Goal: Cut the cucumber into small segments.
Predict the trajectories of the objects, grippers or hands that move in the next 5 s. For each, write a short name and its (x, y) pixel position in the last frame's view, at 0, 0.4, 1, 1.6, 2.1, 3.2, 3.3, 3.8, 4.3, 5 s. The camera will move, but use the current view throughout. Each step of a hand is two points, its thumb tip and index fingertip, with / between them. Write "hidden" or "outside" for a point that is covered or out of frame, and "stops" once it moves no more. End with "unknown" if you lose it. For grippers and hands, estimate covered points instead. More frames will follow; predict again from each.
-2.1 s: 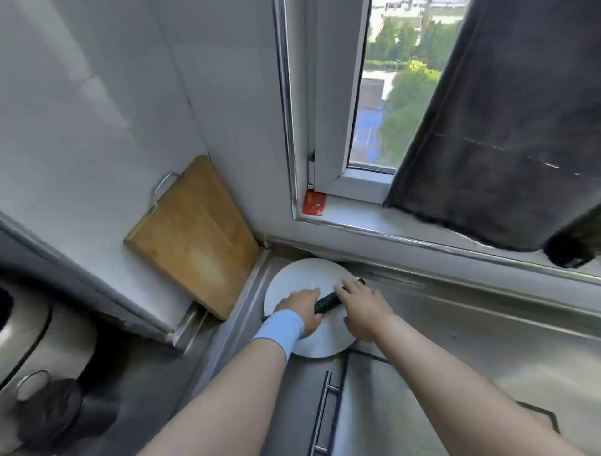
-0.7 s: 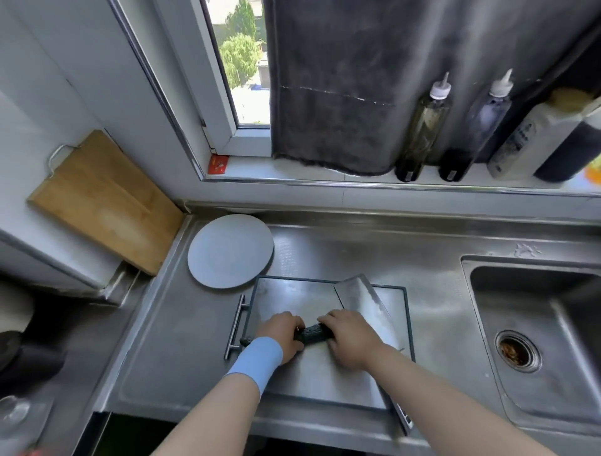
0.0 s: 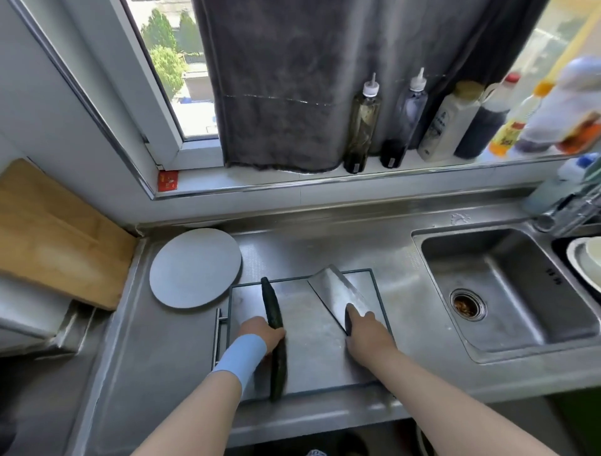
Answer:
steel cleaver: (338, 296) (338, 298) (327, 288) (304, 297) (297, 300) (297, 285) (303, 281) (304, 291) (269, 309) (289, 281)
long green cucumber: (277, 337) (277, 340) (262, 348) hidden hidden (302, 311) (300, 309) (261, 359) stops
tiny cucumber tip: hidden hidden hidden hidden (304, 305) hidden hidden hidden hidden (235, 288)
left hand: (284, 330)/(270, 338) (272, 351)/(295, 333) (285, 335)/(268, 330) (298, 316)/(302, 305) (293, 312)/(302, 305) (298, 312)/(301, 309) (298, 311)/(301, 306) (260, 255)/(266, 252) (262, 290)/(265, 290) (236, 292)/(241, 286)
right hand: (357, 335)/(351, 311) (358, 342)/(351, 305) (347, 318)/(339, 293) (331, 319)/(320, 306) (327, 326)/(316, 314) (320, 305)/(310, 309) (324, 302)/(314, 305) (345, 326)/(325, 299) (327, 323)/(299, 308) (320, 300)/(307, 288)

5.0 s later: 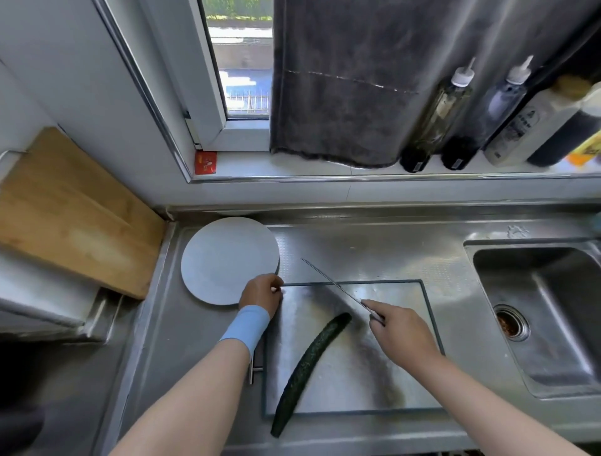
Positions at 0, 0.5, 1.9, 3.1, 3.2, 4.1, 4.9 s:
steel cleaver: (340, 290) (354, 289) (389, 288) (353, 312) (353, 311) (355, 316) (348, 313)
long green cucumber: (304, 369) (303, 369) (338, 335) (340, 336) (339, 335) (329, 342) (334, 346)
left hand: (276, 293)/(281, 287) (332, 351)/(322, 323) (343, 340)/(341, 320) (346, 334)/(347, 325) (345, 333)/(347, 325) (337, 349)/(339, 333) (335, 344)/(337, 337)
right hand: (375, 316)/(360, 300) (383, 301)/(387, 312) (413, 313)/(419, 330) (380, 339)/(387, 350) (380, 337)/(385, 348) (383, 343)/(386, 353) (376, 340)/(371, 343)

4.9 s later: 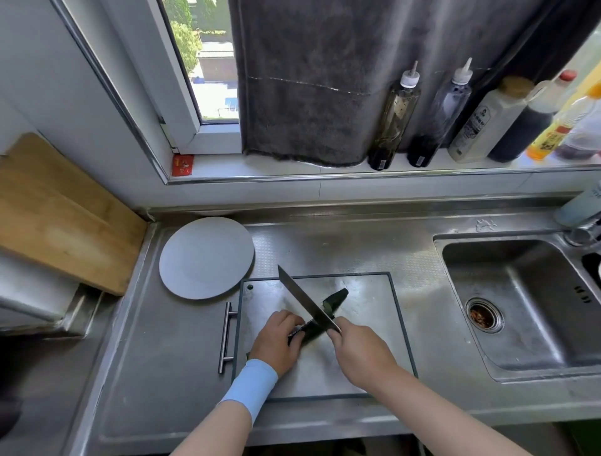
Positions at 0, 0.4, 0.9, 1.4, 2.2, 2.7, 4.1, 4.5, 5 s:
steel cleaver: (308, 301) (306, 314) (304, 312) (302, 314) (307, 309) (288, 306) (280, 318) (277, 318) (309, 324)
long green cucumber: (300, 335) (302, 335) (299, 334) (298, 333) (298, 326) (293, 328) (288, 324) (292, 321) hidden
left hand: (300, 333)/(302, 326) (297, 329)/(302, 328) (301, 333)/(299, 333) (301, 330)/(298, 333) (294, 330)/(291, 325) (257, 345)/(260, 336) (273, 338)/(273, 331) (271, 344)/(273, 329) (238, 321)/(241, 308)
right hand: (333, 324)/(330, 329) (332, 339)/(333, 349) (330, 337)/(333, 346) (325, 340)/(329, 349) (333, 332)/(337, 346) (312, 332)/(313, 345) (299, 346)/(302, 359) (297, 343)/(302, 360) (348, 341)/(351, 340)

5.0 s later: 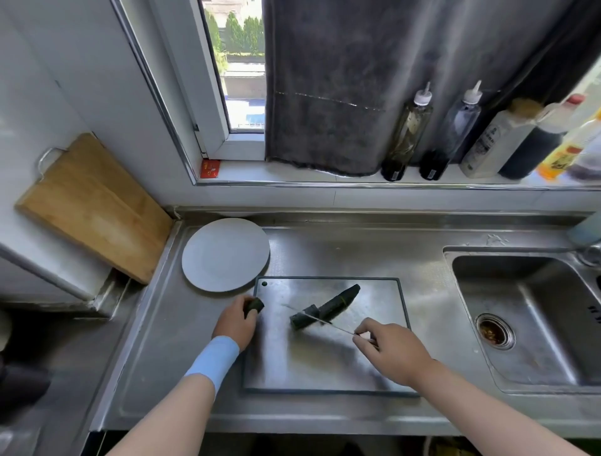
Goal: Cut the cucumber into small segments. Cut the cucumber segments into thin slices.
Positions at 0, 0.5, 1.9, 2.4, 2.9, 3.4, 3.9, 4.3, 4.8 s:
steel cleaver: (319, 319) (313, 349) (313, 351) (313, 351) (313, 351) (315, 348) (313, 335) (304, 319) (299, 313)
rounded cucumber end segment: (254, 306) (278, 303) (294, 284) stops
tapered cucumber segment: (350, 293) (350, 293) (319, 281) stops
thick cucumber segment: (332, 307) (332, 307) (332, 307) (336, 301) (351, 281) stops
short cucumber segment: (303, 318) (303, 318) (306, 314) (293, 303) (299, 303) (296, 305) (240, 322) (287, 336) (300, 333)
left hand: (253, 312)/(255, 300) (282, 308)/(283, 295) (309, 305)/(303, 294) (297, 303)/(299, 289) (303, 303)/(305, 288) (299, 311)/(301, 296) (242, 335)/(239, 315) (282, 351)/(292, 330) (290, 348)/(298, 331)
right hand: (355, 335)/(358, 335) (366, 357)/(356, 350) (321, 283)/(319, 269) (348, 302)/(335, 292) (362, 287)/(355, 268) (369, 360)/(352, 342) (362, 351)/(344, 338) (333, 335)/(338, 352) (325, 332)/(326, 347)

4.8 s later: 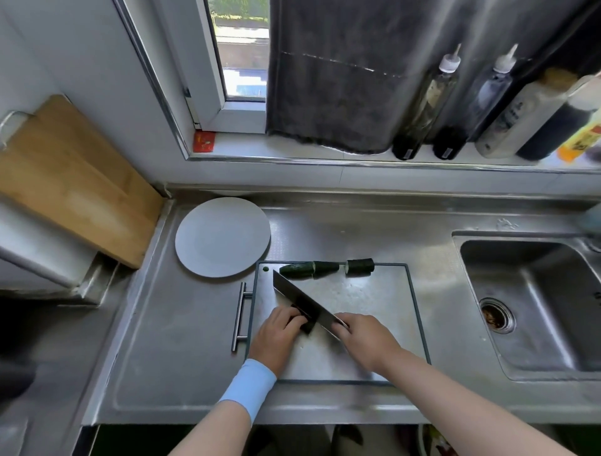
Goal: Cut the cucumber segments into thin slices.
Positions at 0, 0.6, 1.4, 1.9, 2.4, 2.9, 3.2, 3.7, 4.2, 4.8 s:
steel cleaver: (304, 301) (303, 303) (296, 304) (296, 305) (295, 301) (294, 303) (294, 303) (295, 306) (297, 307) (309, 277)
left hand: (295, 337)/(304, 320) (302, 330)/(305, 323) (303, 330)/(309, 318) (304, 328)/(308, 318) (303, 328)/(307, 320) (302, 328)/(306, 320) (302, 328)/(307, 319) (302, 327)/(306, 321) (302, 328)/(306, 322) (296, 322)/(304, 318)
right hand: (334, 322)/(335, 338) (334, 324)/(322, 328) (330, 327)/(318, 327) (333, 325)/(326, 333) (337, 325)/(331, 334) (335, 323)/(331, 333) (331, 321)/(332, 333) (329, 328)/(330, 338) (329, 331)/(331, 340) (336, 299)/(338, 316)

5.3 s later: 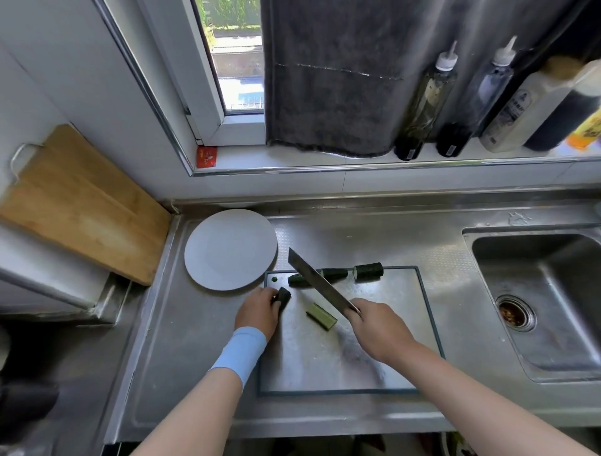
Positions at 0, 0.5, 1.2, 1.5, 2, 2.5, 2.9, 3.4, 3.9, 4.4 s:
steel cleaver: (320, 283) (320, 276) (310, 285) (302, 289) (310, 279) (334, 264) (335, 267) (339, 295) (341, 305) (328, 300)
rounded cucumber end segment: (300, 280) (300, 280) (300, 280) (300, 280) (300, 280) (315, 276) (319, 303) (334, 316) stops
cucumber segment half: (321, 316) (325, 321) (283, 343) (270, 341) (271, 334) stops
left hand: (276, 298)/(276, 292) (318, 321)/(334, 305) (286, 353)/(291, 338) (273, 342)/(278, 341) (277, 318)/(288, 309) (305, 280)/(312, 262) (313, 311)/(321, 295) (331, 335)/(340, 320) (335, 328)/(338, 319) (338, 323)/(340, 318)
right hand: (349, 306)/(352, 323) (348, 302)/(348, 318) (338, 311)/(342, 330) (329, 316)/(330, 334) (337, 306)/(338, 325) (359, 286)/(366, 306) (362, 289)/(363, 304) (370, 317)/(372, 332) (371, 326)/(368, 337) (361, 321)/(359, 332)

